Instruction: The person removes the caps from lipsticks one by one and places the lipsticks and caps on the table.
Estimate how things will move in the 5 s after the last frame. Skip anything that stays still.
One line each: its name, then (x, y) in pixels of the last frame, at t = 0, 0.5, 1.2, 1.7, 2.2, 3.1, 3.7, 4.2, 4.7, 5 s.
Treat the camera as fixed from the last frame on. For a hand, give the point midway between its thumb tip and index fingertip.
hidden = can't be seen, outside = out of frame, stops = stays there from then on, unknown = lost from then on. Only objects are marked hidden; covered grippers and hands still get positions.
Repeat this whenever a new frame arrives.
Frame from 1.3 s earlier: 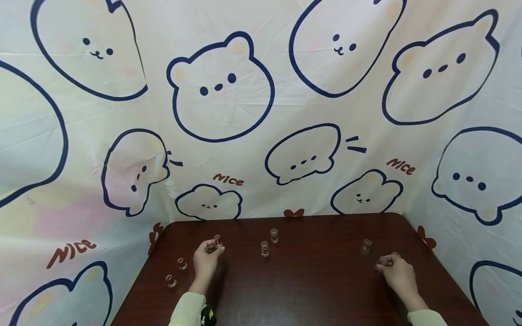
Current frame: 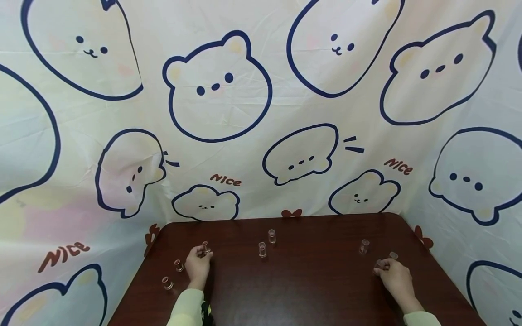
right hand: (374, 267) (373, 267) (373, 268) (376, 260) (349, 243) (276, 245) (259, 249) (253, 252) stops

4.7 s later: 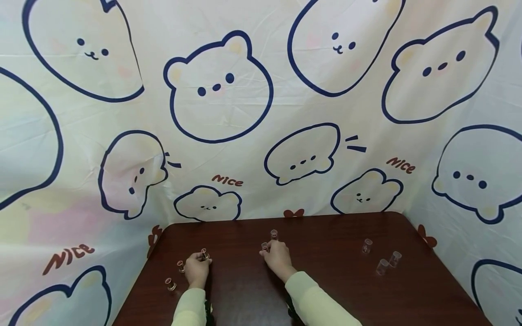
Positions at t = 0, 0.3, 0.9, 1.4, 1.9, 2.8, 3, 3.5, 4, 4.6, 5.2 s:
gold lipstick tube: (265, 251) (266, 249) (273, 245) (279, 243) (282, 241) (289, 239) (289, 239) (293, 235) (294, 233) (295, 231) (296, 230)
clear lipstick cap: (264, 245) (266, 244) (274, 240) (280, 238) (284, 236) (297, 235) (299, 233) (302, 231) (303, 231) (306, 230) (309, 229)
left hand: (202, 258) (202, 258) (202, 257) (202, 255) (200, 250) (203, 238) (207, 235) (223, 230) (242, 227) (258, 229) (270, 232)
right hand: (257, 251) (257, 250) (265, 243) (271, 241) (273, 241) (288, 236) (290, 235) (297, 232) (299, 230) stops

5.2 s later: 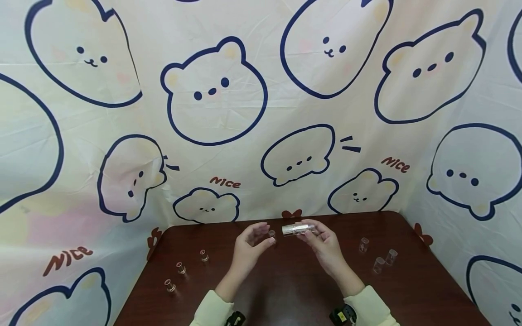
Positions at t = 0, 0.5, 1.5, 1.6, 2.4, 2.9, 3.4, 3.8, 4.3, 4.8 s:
gold lipstick tube: (292, 229) (292, 229) (289, 231) (289, 231) (287, 233) (287, 234) (285, 233) (275, 230) (270, 231) (265, 233)
clear lipstick cap: (304, 228) (304, 228) (302, 230) (302, 230) (301, 231) (301, 232) (306, 231) (322, 228) (327, 229) (335, 230)
left hand: (265, 231) (274, 232) (282, 232) (282, 233) (282, 234) (281, 234) (278, 234) (268, 232) (263, 234) (257, 235)
right hand: (298, 227) (298, 227) (295, 229) (295, 229) (293, 230) (293, 231) (297, 229) (312, 222) (317, 224) (325, 225)

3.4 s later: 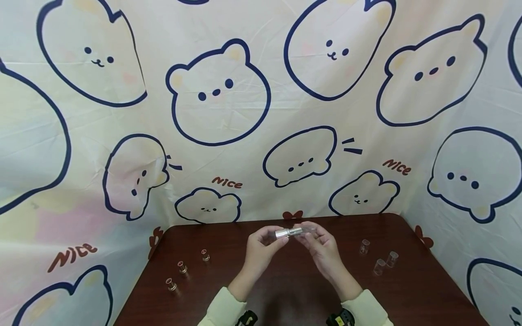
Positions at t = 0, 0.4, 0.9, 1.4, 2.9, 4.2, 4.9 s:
gold lipstick tube: (287, 233) (277, 230) (273, 231) (267, 233) (255, 235) (245, 244) (240, 249)
clear lipstick cap: (308, 231) (323, 228) (328, 229) (337, 230) (350, 234) (347, 243) (347, 248)
left hand: (280, 234) (270, 232) (265, 234) (259, 235) (249, 235) (239, 248) (235, 252)
right hand: (299, 229) (314, 223) (319, 224) (326, 226) (345, 231) (342, 240) (342, 246)

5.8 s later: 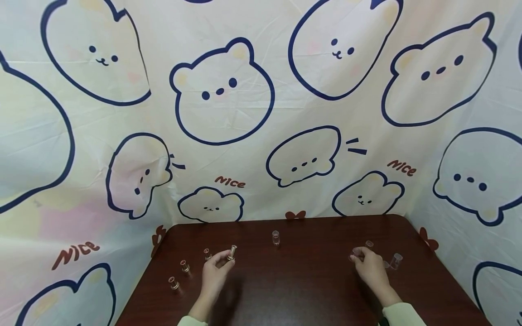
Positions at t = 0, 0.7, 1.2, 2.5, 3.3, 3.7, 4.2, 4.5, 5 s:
gold lipstick tube: (232, 253) (220, 258) (210, 262) (201, 266) stops
left hand: (228, 257) (216, 262) (208, 265) (199, 267) stops
right hand: (348, 254) (349, 256) (349, 256) (351, 259) (351, 258) (351, 259) (352, 256) (349, 246) (314, 236)

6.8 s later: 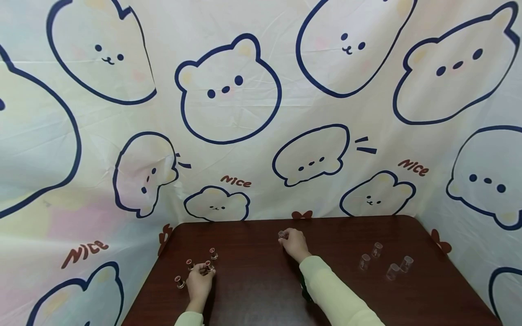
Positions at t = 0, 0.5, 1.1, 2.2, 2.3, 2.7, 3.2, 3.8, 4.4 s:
gold lipstick with clear cap: (282, 237) (282, 237) (286, 235) (297, 234) (297, 234) (299, 234) (304, 233) (303, 231) (310, 225)
left hand: (205, 268) (205, 268) (205, 268) (205, 266) (205, 267) (205, 267) (203, 265) (202, 263) (202, 257)
right hand: (275, 238) (275, 238) (278, 235) (292, 232) (294, 232) (300, 231) (305, 231) (307, 229) (313, 223)

